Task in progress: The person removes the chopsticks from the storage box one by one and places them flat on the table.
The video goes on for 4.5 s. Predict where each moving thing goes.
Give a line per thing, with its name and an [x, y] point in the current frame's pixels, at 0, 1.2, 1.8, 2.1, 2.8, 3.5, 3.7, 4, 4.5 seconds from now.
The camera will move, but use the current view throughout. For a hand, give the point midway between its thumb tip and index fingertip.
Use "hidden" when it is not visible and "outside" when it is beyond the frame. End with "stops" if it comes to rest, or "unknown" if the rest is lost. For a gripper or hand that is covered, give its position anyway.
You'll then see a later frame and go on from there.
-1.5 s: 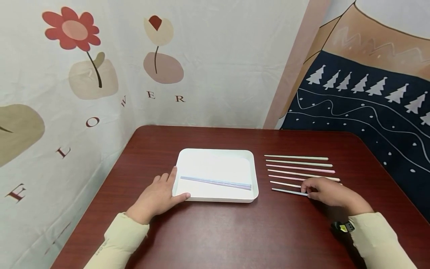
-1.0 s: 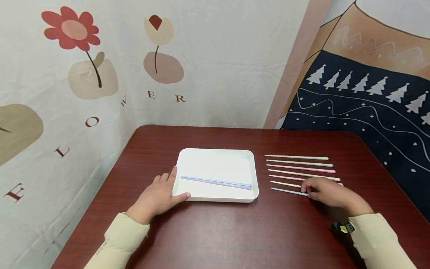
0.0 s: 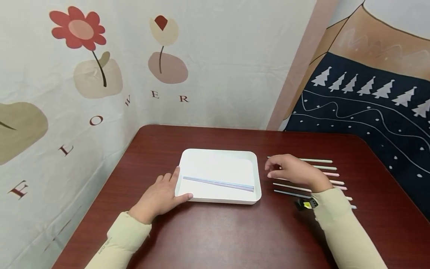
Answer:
light blue chopstick: [219, 182] [219, 182] [219, 182] [219, 182] [219, 177] [219, 177] [219, 176] [219, 172] [225, 163]
right hand: [261, 175] [210, 175] [211, 181] [211, 180] [211, 179] [212, 178] [212, 176] [213, 173] [217, 164]

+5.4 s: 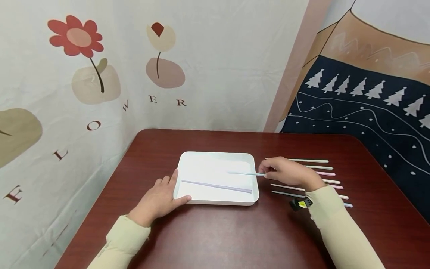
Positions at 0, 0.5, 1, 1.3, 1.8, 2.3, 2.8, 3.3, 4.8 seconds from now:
light blue chopstick: [264, 175] [289, 186] [304, 196] [311, 202] [312, 203] stops
right hand: [258, 176] [282, 187] [296, 197] [302, 203] [304, 204] [304, 204] [299, 199] [265, 185] [205, 177]

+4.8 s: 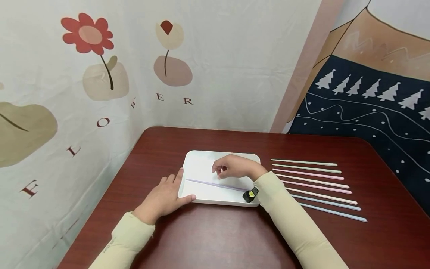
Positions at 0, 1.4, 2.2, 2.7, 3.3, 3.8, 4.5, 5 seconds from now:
lavender chopstick: [221, 185] [221, 181] [220, 180] [219, 175] [224, 169] [245, 169] [290, 185] [320, 206]
right hand: [210, 176] [210, 183] [213, 180] [211, 175] [217, 170] [238, 170] [283, 187] [311, 206]

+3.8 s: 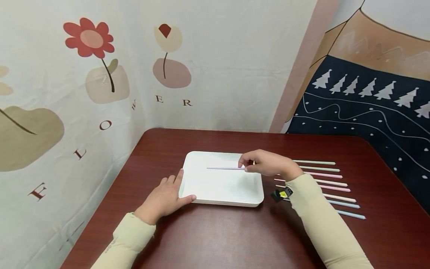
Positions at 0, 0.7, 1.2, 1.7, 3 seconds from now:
lavender chopstick: [244, 169] [289, 184] [319, 204] [323, 211] [322, 215]
right hand: [237, 170] [282, 186] [310, 204] [313, 211] [310, 211]

